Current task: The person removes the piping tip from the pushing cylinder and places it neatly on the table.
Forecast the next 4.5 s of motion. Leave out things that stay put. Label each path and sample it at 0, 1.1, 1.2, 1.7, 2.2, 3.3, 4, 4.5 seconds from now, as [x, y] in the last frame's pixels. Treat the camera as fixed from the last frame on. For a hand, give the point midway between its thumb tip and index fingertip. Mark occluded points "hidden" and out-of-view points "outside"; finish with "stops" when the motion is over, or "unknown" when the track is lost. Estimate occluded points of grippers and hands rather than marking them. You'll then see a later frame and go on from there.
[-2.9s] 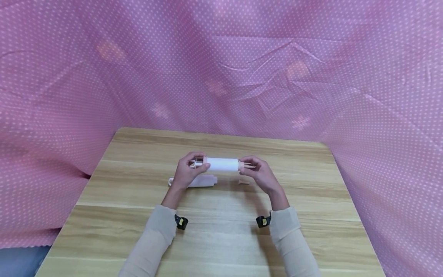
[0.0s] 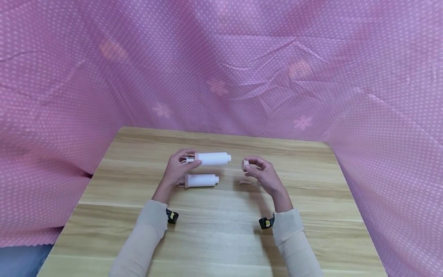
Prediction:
white piping syringe cylinder: [208, 158] [200, 159] [199, 158] stops
left hand: [195, 156] [188, 155] [188, 154] [187, 154] [186, 155] [185, 146] [209, 153] [222, 160]

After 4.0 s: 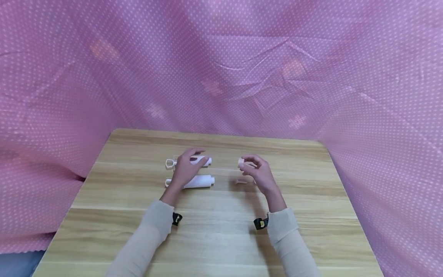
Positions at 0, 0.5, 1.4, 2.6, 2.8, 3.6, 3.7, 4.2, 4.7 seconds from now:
pink screw ring: [241, 162] [234, 165] [229, 172] [226, 170] [226, 169] stops
left hand: [204, 154] [218, 161] [225, 169] stops
right hand: [237, 162] [230, 164] [225, 171] [233, 171] stops

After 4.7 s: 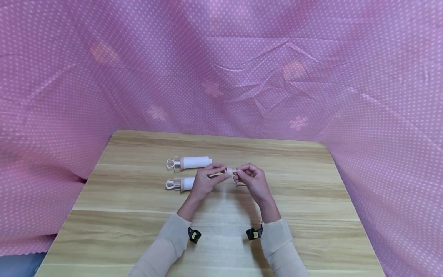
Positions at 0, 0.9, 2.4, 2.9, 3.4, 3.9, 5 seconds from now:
pink screw ring: [230, 172] [230, 172] [229, 171] [229, 170] [230, 170] [234, 168] [246, 166]
thin pink piping tip: [235, 171] [225, 172] [224, 170] [224, 170] [225, 169] [226, 168] [232, 166]
right hand: [234, 171] [232, 171] [228, 169] [228, 169] [228, 169] [232, 167] [243, 164]

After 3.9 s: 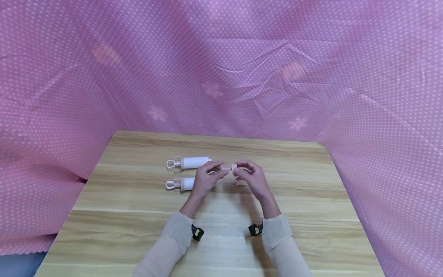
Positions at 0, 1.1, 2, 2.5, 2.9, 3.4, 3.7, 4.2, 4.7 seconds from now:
pink screw ring: [234, 168] [246, 166] [253, 163] stops
thin pink piping tip: [226, 168] [232, 166] [238, 163] [239, 164] [238, 163] [237, 165] [237, 165] stops
left hand: [222, 167] [225, 164] [231, 161] [231, 161] [230, 161] [231, 163] stops
right hand: [232, 167] [243, 164] [249, 161] stops

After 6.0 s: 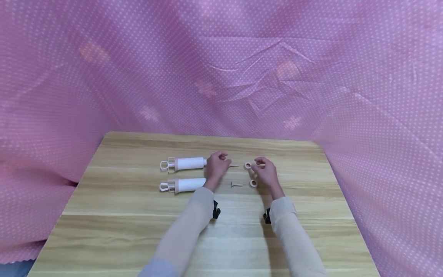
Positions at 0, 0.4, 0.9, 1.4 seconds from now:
left hand: [226, 157] [218, 154] [211, 156] [201, 163]
right hand: [250, 163] [250, 160] [247, 159] [240, 160]

